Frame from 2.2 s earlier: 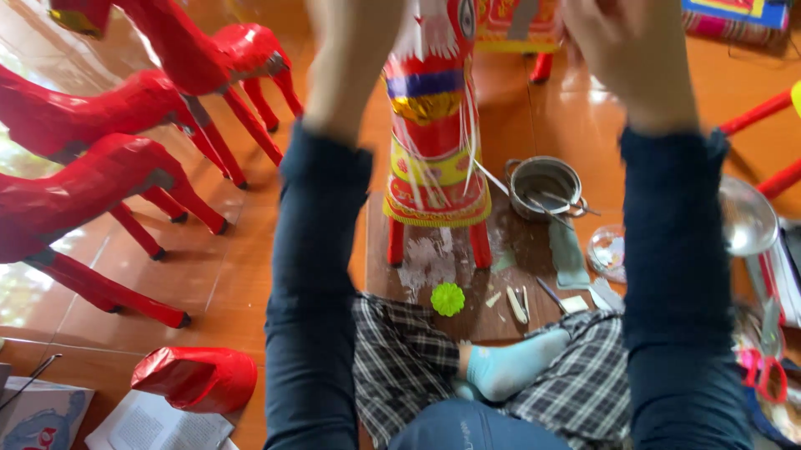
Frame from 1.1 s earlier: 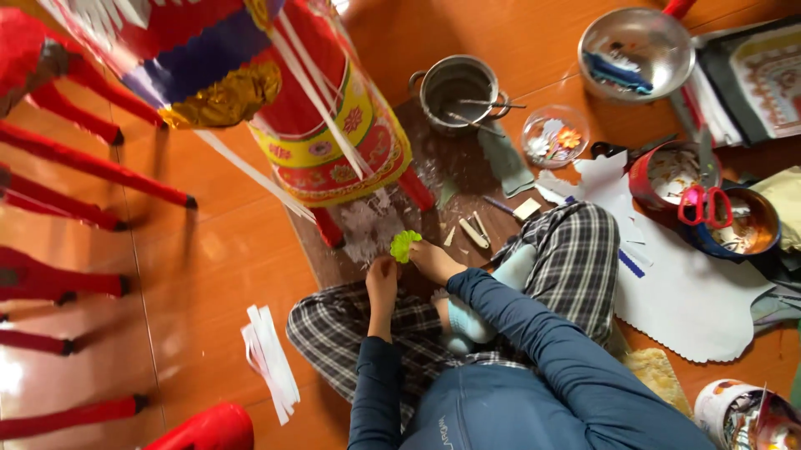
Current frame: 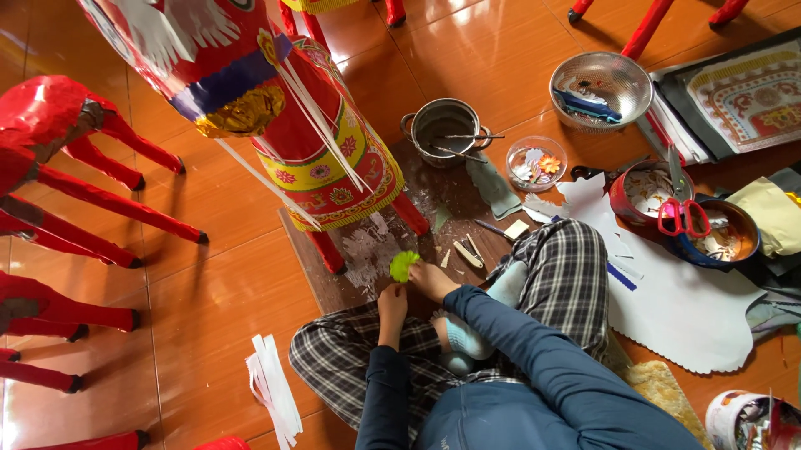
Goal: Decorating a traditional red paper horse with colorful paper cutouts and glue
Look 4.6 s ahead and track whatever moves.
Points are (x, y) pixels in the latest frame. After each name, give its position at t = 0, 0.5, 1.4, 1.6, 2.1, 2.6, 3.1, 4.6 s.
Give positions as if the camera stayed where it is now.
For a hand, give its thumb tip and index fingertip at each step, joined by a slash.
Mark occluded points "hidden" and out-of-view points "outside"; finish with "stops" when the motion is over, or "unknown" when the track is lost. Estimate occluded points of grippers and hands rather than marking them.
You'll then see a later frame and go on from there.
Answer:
green paper flower: (404, 265) (407, 264) (425, 243) (433, 245) (411, 266) (408, 265) (412, 260) (414, 255)
green paper flower: (404, 266) (406, 265) (374, 272) (377, 269) (360, 249) stops
thin glue brush: (461, 154) (461, 154) (461, 154) (461, 154) (461, 154) (435, 140) (434, 157) (443, 264)
left hand: (401, 286)/(402, 284) (409, 279)/(401, 270) (365, 276)/(364, 273) (372, 276)/(360, 262) (406, 260)/(403, 260) (404, 257)/(404, 264) (403, 259)/(401, 257) (399, 257)/(398, 259)
right hand: (406, 277)/(413, 276) (401, 278)/(406, 280) (441, 238)/(436, 235) (453, 241)/(444, 234) (449, 233)/(445, 237) (458, 152)/(449, 147) (454, 182)/(450, 175) (472, 277)/(459, 271)

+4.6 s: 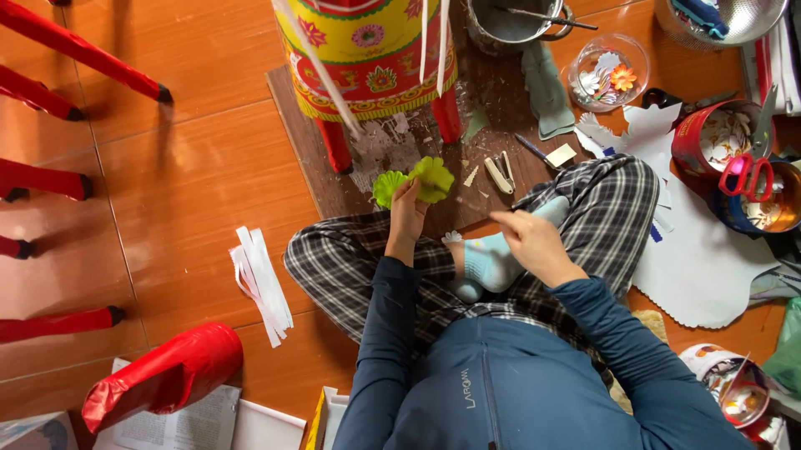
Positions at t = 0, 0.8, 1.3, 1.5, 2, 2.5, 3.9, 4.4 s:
green paper flower: (431, 179) (433, 179) (415, 173) (408, 170) (410, 175) (419, 188) (440, 202) (439, 199)
small white paper flower: (452, 239) (452, 239) (452, 239) (452, 239) (449, 205) (447, 172) (454, 177) (448, 183)
thin glue brush: (476, 206) (480, 202) (503, 137) (514, 107) (545, 20) stops
left hand: (414, 180)/(409, 179) (414, 180)/(416, 176) (398, 176)/(401, 170) (393, 169)/(387, 170) (394, 171)/(403, 165) (406, 175)/(407, 180) (429, 193)/(443, 178) (430, 189)/(441, 182)

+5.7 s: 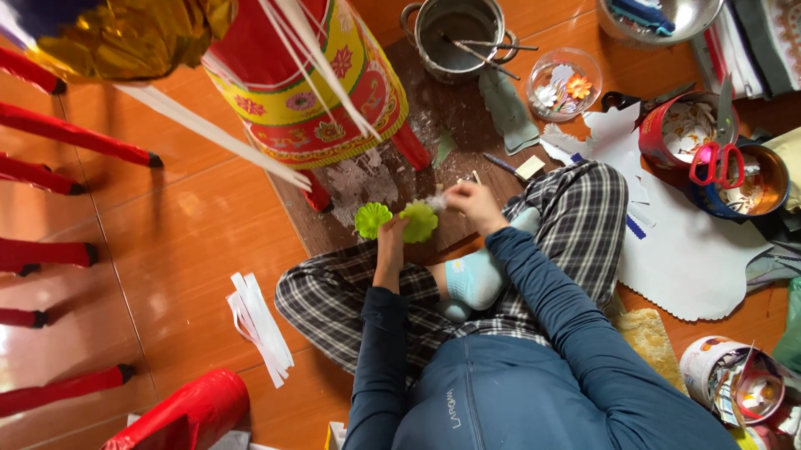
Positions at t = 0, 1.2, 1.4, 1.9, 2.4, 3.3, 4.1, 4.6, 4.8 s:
small white paper flower: (436, 201) (421, 226) (423, 225) (421, 221) (422, 217) (414, 236) stops
thin glue brush: (486, 60) (486, 60) (486, 60) (486, 60) (486, 60) (469, 48) (457, 99) (443, 240) (438, 238)
left hand: (409, 216)/(406, 215) (412, 217)/(417, 214) (414, 217)/(419, 213) (427, 221)/(423, 215) (410, 213)/(413, 211) (404, 215)/(406, 213) (393, 215)/(395, 208) (392, 212)/(403, 204) (392, 213)/(403, 207)
right hand: (440, 202)/(440, 195) (418, 222)/(425, 204) (420, 222)/(425, 193) (426, 212)/(427, 201) (435, 219)/(432, 214) (489, 79)/(486, 60) (488, 132)/(479, 125) (486, 251)/(474, 240) (482, 254)/(471, 243)

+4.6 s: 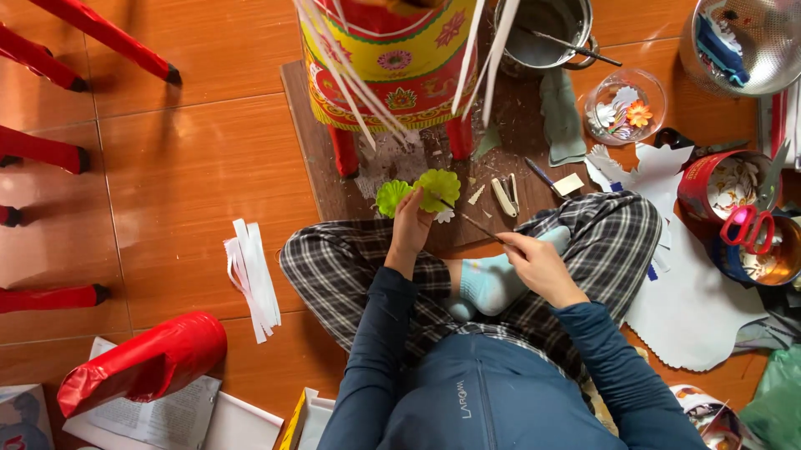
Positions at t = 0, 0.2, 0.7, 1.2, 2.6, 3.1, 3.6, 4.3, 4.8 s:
green paper flower: (437, 190) (435, 192) (437, 194) (452, 187) (364, 22) hidden outside outside outside
thin glue brush: (476, 224) (471, 221) (489, 219) (550, 59) hidden (548, 65) stops
left hand: (418, 189)/(429, 184) (417, 190)/(429, 187) (418, 193)/(429, 190) (428, 184)/(442, 180) (344, 61)/(323, 66) unknown
right hand: (508, 246)/(497, 233) (503, 248)/(494, 235) (516, 246)/(503, 230) (575, 112)/(571, 92) (373, 44)/outside unknown

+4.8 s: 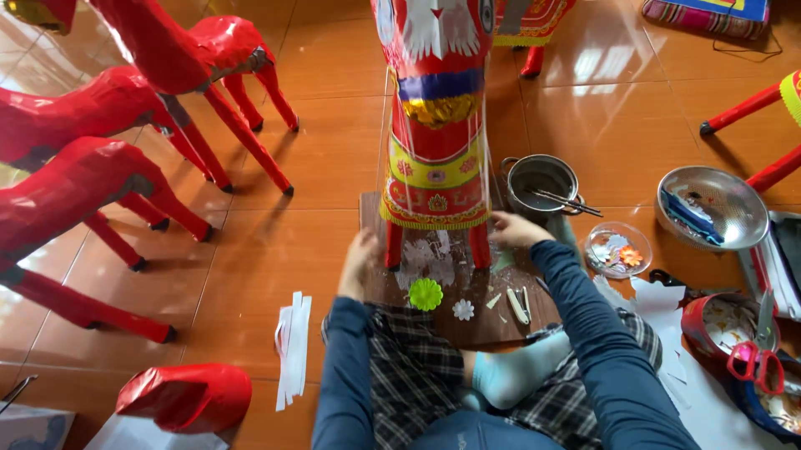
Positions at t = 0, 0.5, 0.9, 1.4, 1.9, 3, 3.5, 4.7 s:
decorated red paper horse: (438, 138) (457, 156) (461, 132) (500, 63) (546, 35) (510, 70) stops
plain red paper horse: (188, 53) (188, 53) (188, 53) (188, 53) (188, 53) (177, 91) (199, 78) (472, 182)
left hand: (374, 232)/(371, 226) (408, 266)/(397, 249) (394, 252)/(378, 238) (399, 260)/(400, 256) (407, 272)/(409, 269) (284, 180)/(262, 176) (264, 137)/(240, 130) (421, 288)/(404, 262)
right hand: (489, 238)/(491, 214) (479, 262)/(473, 238) (474, 249)/(472, 226) (478, 158)/(497, 147) (482, 111)/(500, 109) (448, 210)/(450, 199) (447, 209)/(451, 198) (501, 268)/(518, 256)

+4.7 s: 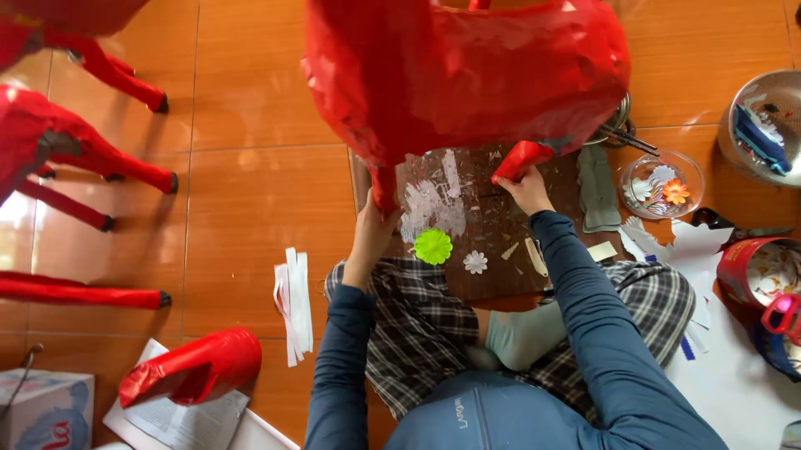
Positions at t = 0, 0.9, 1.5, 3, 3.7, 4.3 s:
thin glue brush: (632, 141) (569, 107) (520, 166) (310, 18) (496, 134) (426, 158)
plain red paper horse: (457, 81) (386, 69) (355, 72) (418, 63) (413, 75) (409, 73)
left hand: (406, 209)/(386, 183) (365, 241)/(359, 231) (366, 233)/(345, 220) (385, 218)/(368, 212) stops
right hand: (494, 178)/(512, 163) (580, 115)/(583, 109) (533, 160)/(524, 165) (384, 68)/(380, 53) (488, 185)/(484, 186) (424, 194)/(425, 193)

